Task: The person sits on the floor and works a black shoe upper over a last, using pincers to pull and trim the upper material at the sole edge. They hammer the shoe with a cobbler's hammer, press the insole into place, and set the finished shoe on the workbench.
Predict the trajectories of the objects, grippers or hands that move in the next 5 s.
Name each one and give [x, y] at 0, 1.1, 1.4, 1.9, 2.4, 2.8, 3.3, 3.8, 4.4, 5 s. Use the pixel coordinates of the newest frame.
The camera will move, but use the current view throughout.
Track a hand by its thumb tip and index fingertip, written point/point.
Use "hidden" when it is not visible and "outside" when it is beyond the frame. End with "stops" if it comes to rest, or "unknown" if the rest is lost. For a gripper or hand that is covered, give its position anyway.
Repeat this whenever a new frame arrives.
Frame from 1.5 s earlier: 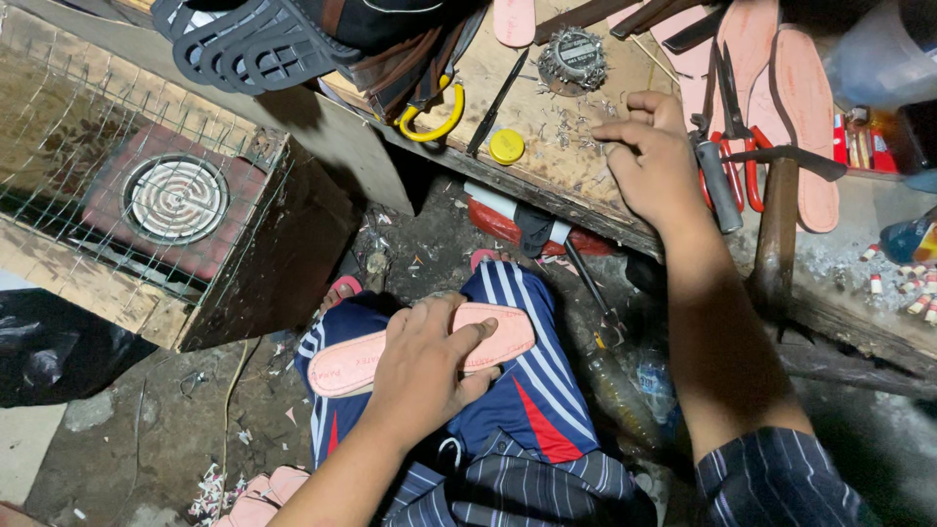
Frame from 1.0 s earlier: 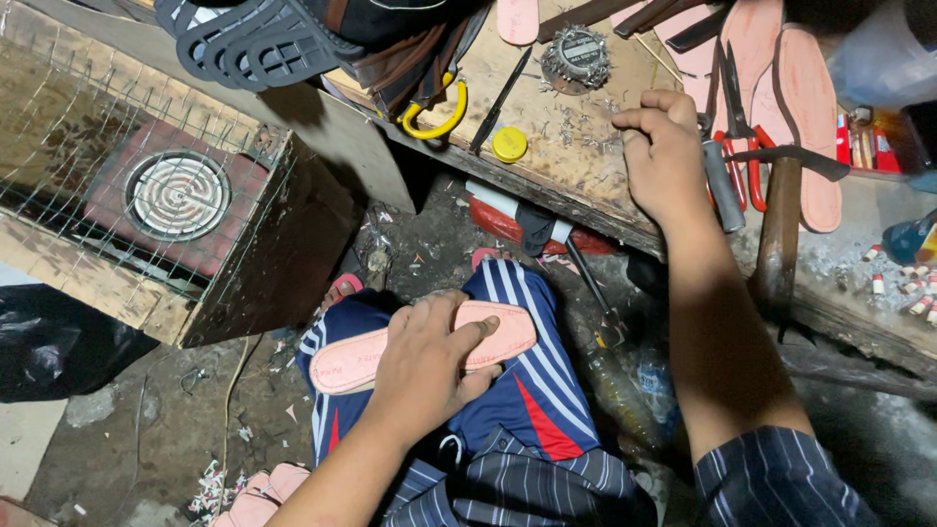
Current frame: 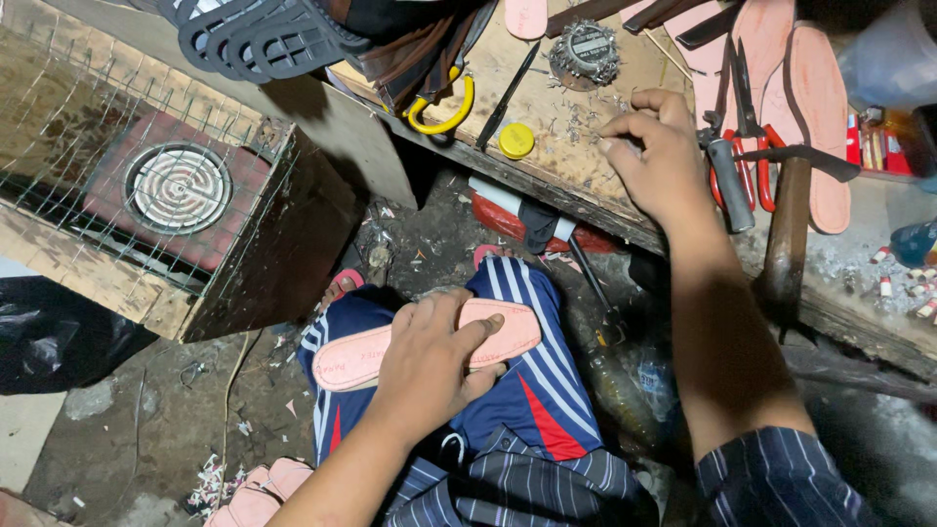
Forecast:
wooden-handled cobbler's hammer: [789, 220] [789, 220] [789, 220] [789, 220] [789, 220] [789, 220] [789, 220] [789, 220] [804, 243] [600, 366]
left hand: [495, 377]/[495, 322] [497, 377]/[497, 323] [497, 376]/[495, 324] [494, 373]/[495, 322] [494, 371]/[492, 319] [494, 371]/[491, 320] [504, 350]/[497, 314] [504, 329]/[498, 327] stops
right hand: [613, 143]/[616, 133] [593, 128]/[600, 124] [595, 109]/[609, 97] [591, 216]/[588, 205] [524, 313]/[517, 305] [517, 319]/[513, 314] [513, 334]/[506, 315] [567, 320]/[557, 300] [755, 293]/[760, 265] [600, 398]/[612, 340]

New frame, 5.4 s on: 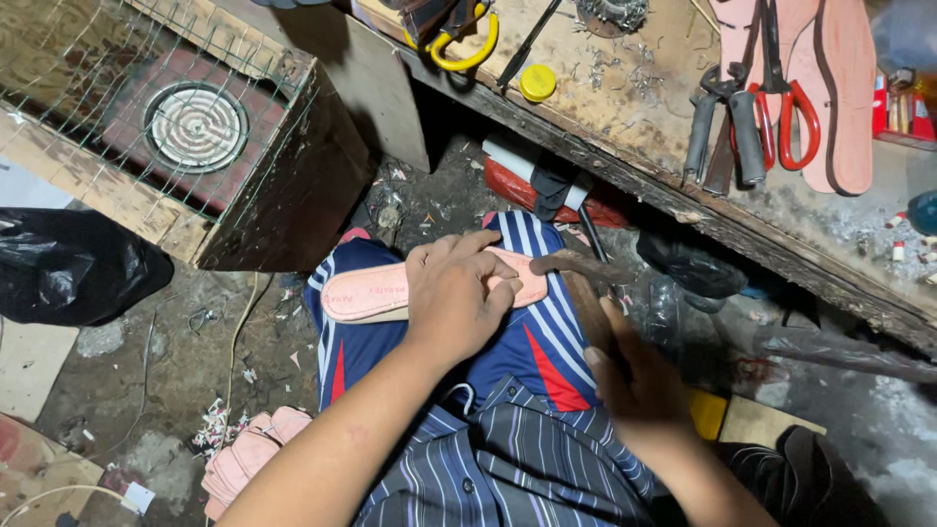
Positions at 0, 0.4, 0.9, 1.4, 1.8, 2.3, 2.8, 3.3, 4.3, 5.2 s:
pink insole: [433, 285] [433, 288] [434, 289] [434, 291] [429, 266] hidden hidden hidden hidden hidden
cream shoe last: [429, 303] [429, 305] [429, 306] [429, 307] [428, 296] [440, 346] [472, 336] [433, 296] [440, 293] [408, 304]
wooden-handled cobbler's hammer: [594, 322] [591, 326] [589, 330] [572, 332] [805, 204] [819, 198] stops
black shoe upper: hidden hidden hidden hidden hidden hidden outside outside outside [426, 193]
left hand: [514, 295]/[506, 280] [510, 323]/[498, 265] [513, 321]/[501, 261] [512, 317]/[499, 261] [489, 319]/[491, 245] [457, 311]/[472, 272] [416, 387]/[423, 328] [371, 328]/[353, 287] [386, 326]/[357, 288] [383, 297]/[380, 247]
right hand: [593, 356]/[604, 300] [589, 356]/[599, 305] [587, 365]/[594, 327] [581, 375]/[581, 357] [773, 266]/[820, 238] [665, 246]/[687, 216] [541, 265]/[536, 253] [518, 268]/[524, 250] outside [456, 279]/[434, 248]

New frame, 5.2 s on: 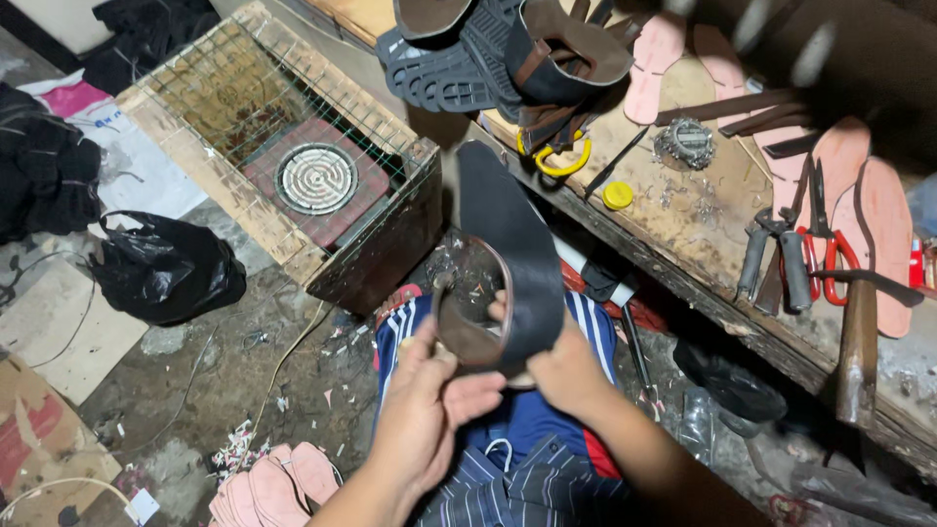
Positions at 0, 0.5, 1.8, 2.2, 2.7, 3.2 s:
cream shoe last: [490, 366] [490, 366] [510, 358] [517, 371] stops
black shoe upper: [505, 271] [507, 300] [291, 212] [322, 199] [315, 200] [311, 200]
left hand: [452, 353]/[452, 309] [412, 347]/[448, 329] [260, 229]/[273, 236] [290, 224]/[297, 219] [298, 223]/[285, 217] [297, 223]/[274, 225]
right hand: [513, 351]/[499, 319] [482, 399]/[462, 359] [588, 380]/[605, 355] [598, 387]/[616, 366] stops

